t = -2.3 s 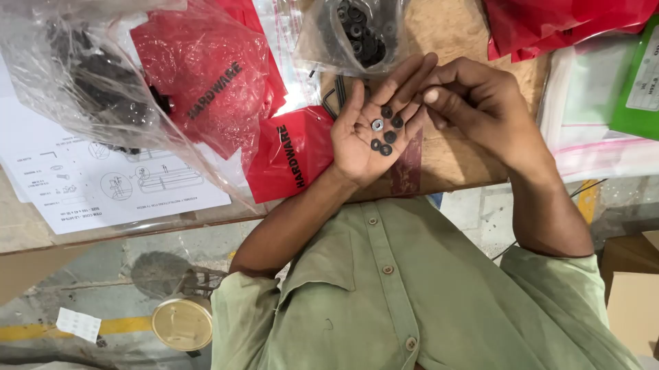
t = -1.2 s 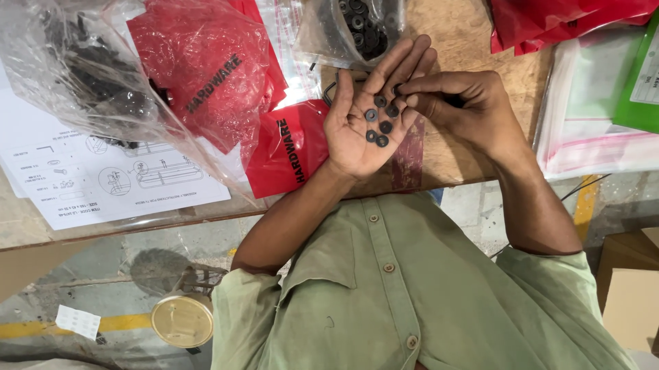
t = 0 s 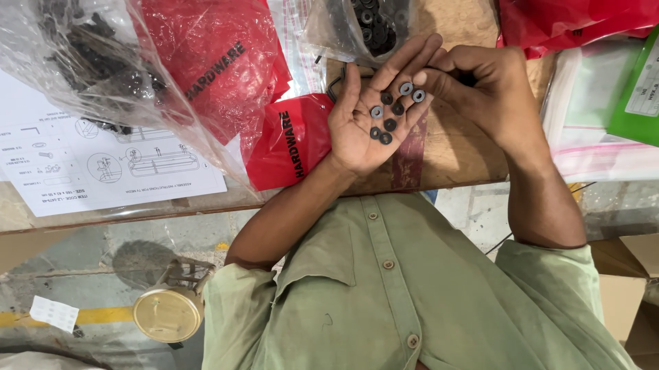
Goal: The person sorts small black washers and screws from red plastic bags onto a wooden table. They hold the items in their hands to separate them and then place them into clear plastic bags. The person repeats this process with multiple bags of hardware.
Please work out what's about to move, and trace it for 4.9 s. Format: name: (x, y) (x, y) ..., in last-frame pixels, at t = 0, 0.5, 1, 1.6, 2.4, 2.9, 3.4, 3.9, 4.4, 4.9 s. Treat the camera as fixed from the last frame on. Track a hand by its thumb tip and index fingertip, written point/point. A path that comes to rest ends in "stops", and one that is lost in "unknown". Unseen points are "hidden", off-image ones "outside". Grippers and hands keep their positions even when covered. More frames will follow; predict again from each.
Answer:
handful of black washers: (393, 113) (390, 109) (389, 106) (396, 102) (394, 104) (392, 99) stops
left hand: (349, 61)/(418, 39) (346, 63)/(412, 41) (342, 63)/(410, 36) (347, 60)/(414, 35) (348, 63)/(411, 46) (344, 66)/(401, 51) (345, 61)/(408, 40) stops
right hand: (422, 76)/(424, 80) (415, 77)/(413, 79) (421, 78)/(426, 89) (488, 70)/(474, 44) (436, 47)/(437, 52) (419, 50)/(408, 45) (464, 64)/(453, 44) (456, 49)/(447, 46) (434, 57)/(438, 50) (464, 36)/(446, 16)

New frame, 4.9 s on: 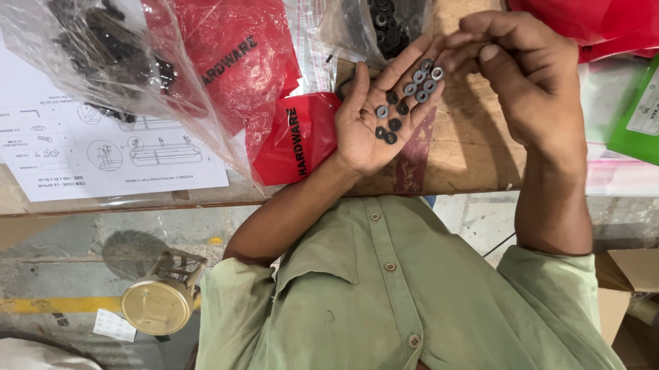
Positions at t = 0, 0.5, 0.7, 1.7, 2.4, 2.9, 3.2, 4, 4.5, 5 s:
handful of black washers: (407, 101) (407, 103) (408, 105) (413, 108) (434, 126) (448, 137) (436, 152) (426, 151) (502, 159) (462, 162)
red hardware pouch: (295, 138) (295, 138) (295, 138) (295, 138) (295, 138) (295, 138) (299, 144) (306, 149) (403, 162) (404, 156)
left hand: (358, 64)/(421, 47) (360, 67)/(424, 56) (362, 67)/(427, 51) (363, 67)/(430, 48) (478, 129)/(514, 117) (384, 147)/(390, 132) (357, 166)/(323, 146) (299, 177)/(282, 161) (385, 183)/(395, 173) (407, 178)/(425, 167)
right hand: (484, 45)/(467, 25) (449, 7)/outside outside (500, 112)/(491, 89) (563, 6)/outside (476, 115)/(450, 109) (458, 127)/(435, 123) (444, 127)/(418, 121) (526, 131)/(492, 135) (458, 143)/(427, 135)

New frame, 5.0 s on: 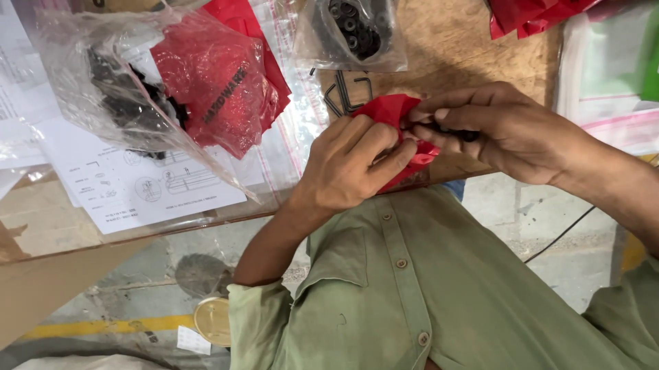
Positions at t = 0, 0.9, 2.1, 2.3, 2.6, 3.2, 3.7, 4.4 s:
red hardware pouch: (399, 139) (401, 123) (363, 164) (357, 162) (364, 161) (374, 120) (377, 122) (404, 101)
black Allen key: (369, 86) (369, 86) (389, 165) hidden hidden hidden hidden hidden
large clear bag of screws: (139, 98) (139, 98) (139, 98) (139, 98) (139, 98) (139, 98) (193, 107) (219, 79)
left hand: (398, 158)/(410, 143) (392, 166)/(405, 156) (378, 199)/(393, 199) (380, 208)/(392, 201) (379, 191)/(389, 189) (397, 159)/(409, 145) (412, 164)/(414, 120) (431, 113)/(442, 89)
right hand: (450, 114)/(420, 113) (432, 169)/(400, 122) (427, 130)/(406, 127) (410, 163)/(384, 155) (437, 177)/(392, 167) (555, 101)/(521, 79) (224, 80)/(183, 88) (183, 103)/(153, 107)

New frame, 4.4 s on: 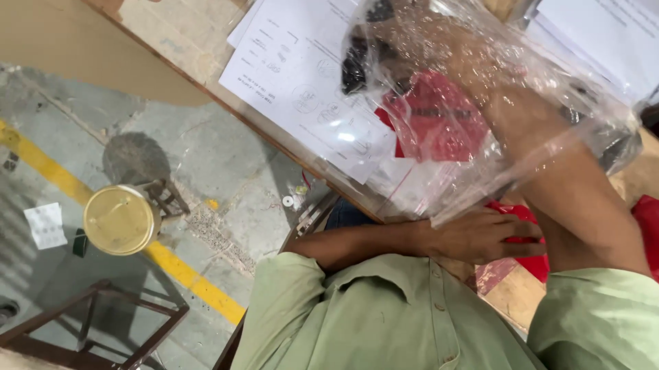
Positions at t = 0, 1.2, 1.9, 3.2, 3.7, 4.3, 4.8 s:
red hardware pouch: (520, 236) (532, 263) (595, 242) stops
large clear bag of screws: (458, 98) (449, 108) (495, 126) stops
handful of black screws: hidden hidden (598, 214) (535, 250) (538, 252) (533, 252) (524, 252)
left hand: (506, 255)/(539, 254) (512, 265)/(535, 261) (502, 213)/(508, 226) (552, 217)/(591, 207) (551, 210)/(600, 210) (542, 210)/(591, 212) (533, 203)/(584, 211)
right hand: (399, 67)/(379, 41) (424, 68)/(411, 41) (634, 191)/(605, 211) (530, 275)/(548, 269) (552, 294)/(567, 287) (535, 282)/(556, 268) (517, 283)/(538, 269)

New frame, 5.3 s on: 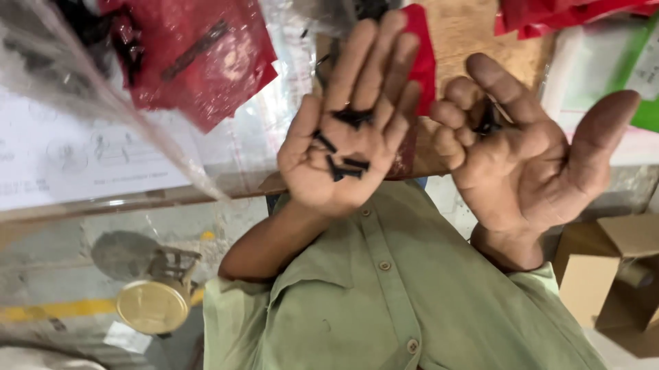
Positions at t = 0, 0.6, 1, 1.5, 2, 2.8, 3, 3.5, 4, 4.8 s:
large clear bag of screws: (88, 51) (88, 51) (88, 51) (88, 51) (88, 51) (88, 51) (88, 51) (210, 20) (218, 24) (255, 2)
handful of black screws: (343, 144) (350, 146) (355, 148) (363, 146) (365, 148) (351, 146) (327, 146) (304, 173) (322, 152) (319, 149)
left hand: (318, 90)/(377, 24) (317, 95)/(373, 28) (325, 99)/(381, 27) (310, 86)/(385, 30) (315, 98)/(387, 35) (322, 100)/(367, 82) (300, 105)/(332, 113) (293, 140)/(299, 147) (308, 119)/(320, 129) (309, 125)/(316, 128)
right hand: (629, 102)/(486, 70) (635, 110)/(495, 56) (594, 133)/(499, 54) (586, 139)/(497, 60) (584, 140)/(489, 50) (534, 200)/(423, 71) (347, 154)/(325, 91) (161, 30)/(144, 12) (143, 39)/(105, 22) outside

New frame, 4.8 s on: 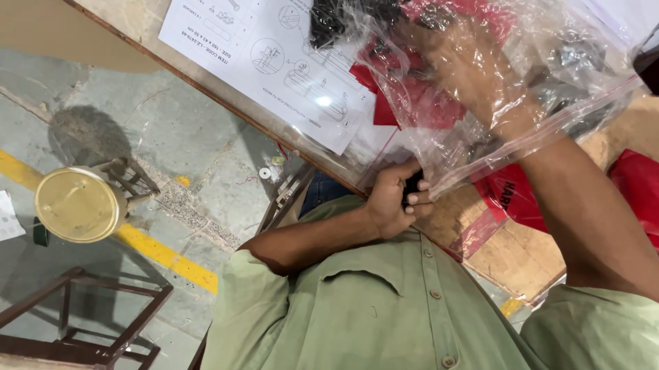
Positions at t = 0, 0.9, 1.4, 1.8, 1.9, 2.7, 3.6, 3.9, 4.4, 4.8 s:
red hardware pouch: (513, 197) (513, 197) (513, 197) (513, 197) (513, 197) (513, 197) (513, 197) (513, 197) (528, 183) (504, 185)
large clear bag of screws: (474, 77) (470, 79) (463, 80) (448, 75) (451, 76) (543, 54) stops
handful of black screws: (413, 187) (410, 192) (407, 192) (398, 197) (398, 200) (442, 200) (532, 239) (569, 254) (554, 258) (550, 270)
small bunch of black screws: hidden (446, 45) (463, 66) (483, 92) (496, 107) (537, 219) hidden hidden hidden hidden
left hand: (419, 167)/(425, 172) (418, 163)/(421, 174) (414, 164)/(420, 175) (409, 167)/(417, 174) (409, 175)/(419, 176) (443, 157)/(482, 146) (595, 241)/(581, 241) (621, 260)/(633, 256) (535, 238)/(544, 197) (542, 179)/(556, 162)
right hand: (438, 49)/(405, 17) outside/(437, 19) (408, 48)/(408, 24) (528, 75)/(488, 78) (563, 91)/(501, 85) (641, 252)/(556, 179) (559, 233)/(542, 205) (563, 241)/(550, 211) (585, 251)/(584, 228) (579, 262)/(581, 242)

